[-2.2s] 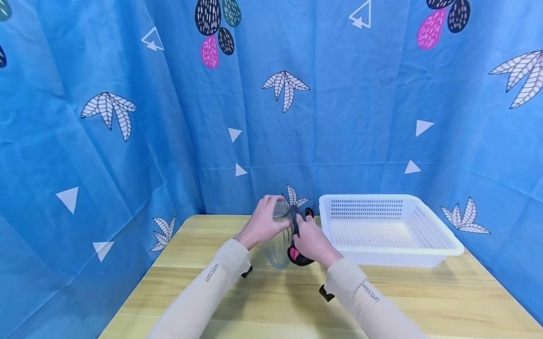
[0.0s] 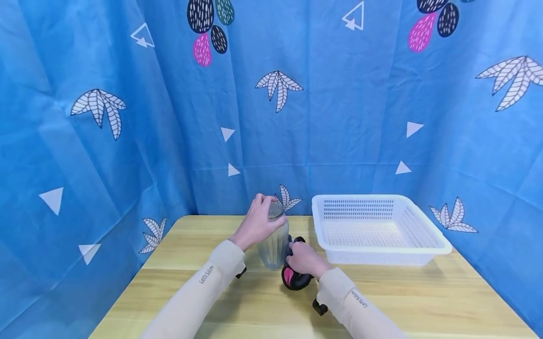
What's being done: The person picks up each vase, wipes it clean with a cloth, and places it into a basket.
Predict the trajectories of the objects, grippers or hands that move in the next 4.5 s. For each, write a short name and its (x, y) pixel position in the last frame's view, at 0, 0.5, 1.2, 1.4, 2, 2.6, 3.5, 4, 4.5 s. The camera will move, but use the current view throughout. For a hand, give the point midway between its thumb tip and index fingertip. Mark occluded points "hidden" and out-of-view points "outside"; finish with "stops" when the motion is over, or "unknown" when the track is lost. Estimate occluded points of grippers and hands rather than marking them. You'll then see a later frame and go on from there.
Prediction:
dark gray and pink cloth: (293, 270) (294, 256) (292, 250) (292, 260) (294, 265) (290, 235) (293, 270) (294, 249) (294, 248)
right hand: (284, 252) (286, 234) (288, 227) (287, 237) (288, 242) (285, 210) (286, 251) (288, 225) (288, 226)

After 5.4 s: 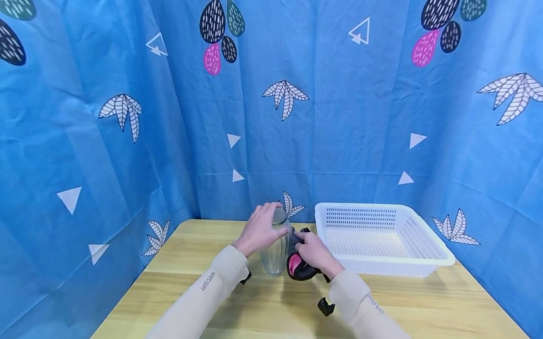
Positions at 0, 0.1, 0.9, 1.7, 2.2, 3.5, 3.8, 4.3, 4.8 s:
dark gray and pink cloth: (298, 260) (298, 253) (295, 271) (299, 247) (298, 263) (298, 251) (297, 275) (298, 271) (299, 245)
right hand: (291, 239) (292, 232) (289, 251) (292, 224) (291, 241) (292, 229) (290, 254) (291, 250) (294, 224)

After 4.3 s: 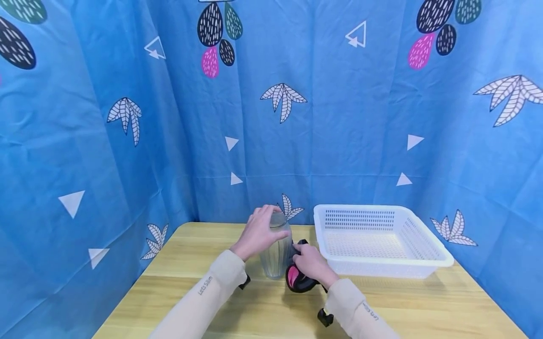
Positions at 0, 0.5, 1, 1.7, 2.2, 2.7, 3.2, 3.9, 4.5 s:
dark gray and pink cloth: (296, 272) (297, 246) (297, 266) (293, 275) (296, 249) (295, 261) (294, 280) (296, 247) (293, 275)
right hand: (290, 251) (292, 225) (289, 246) (287, 254) (291, 226) (290, 238) (287, 261) (291, 225) (289, 253)

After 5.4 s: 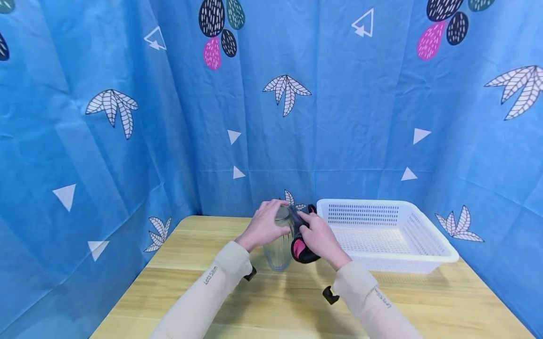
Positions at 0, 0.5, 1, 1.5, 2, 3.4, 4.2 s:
dark gray and pink cloth: (301, 241) (297, 262) (298, 274) (300, 254) (297, 250) (300, 243) (298, 274)
right hand: (296, 219) (293, 240) (291, 255) (295, 231) (294, 228) (296, 221) (291, 254)

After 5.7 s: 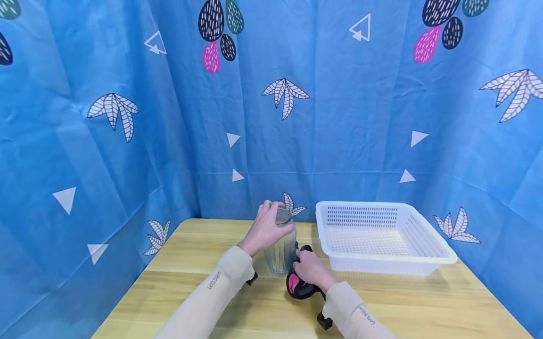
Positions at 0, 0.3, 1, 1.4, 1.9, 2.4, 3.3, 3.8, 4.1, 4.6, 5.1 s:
dark gray and pink cloth: (299, 278) (299, 276) (300, 244) (300, 259) (297, 277) (300, 262) (297, 266) (299, 278) (300, 265) (297, 246) (295, 270)
right hand: (292, 256) (292, 254) (295, 220) (295, 236) (292, 256) (294, 241) (294, 244) (293, 256) (294, 242) (294, 221) (291, 249)

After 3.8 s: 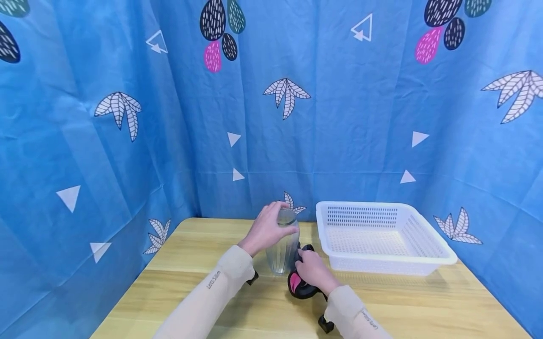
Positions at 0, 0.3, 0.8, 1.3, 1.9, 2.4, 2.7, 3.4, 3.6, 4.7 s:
dark gray and pink cloth: (300, 278) (301, 265) (299, 246) (296, 270) (299, 272) (301, 245) (300, 250) (300, 279) (301, 278) (300, 251)
right hand: (294, 256) (295, 242) (295, 221) (292, 249) (294, 249) (298, 222) (297, 227) (294, 259) (295, 258) (297, 227)

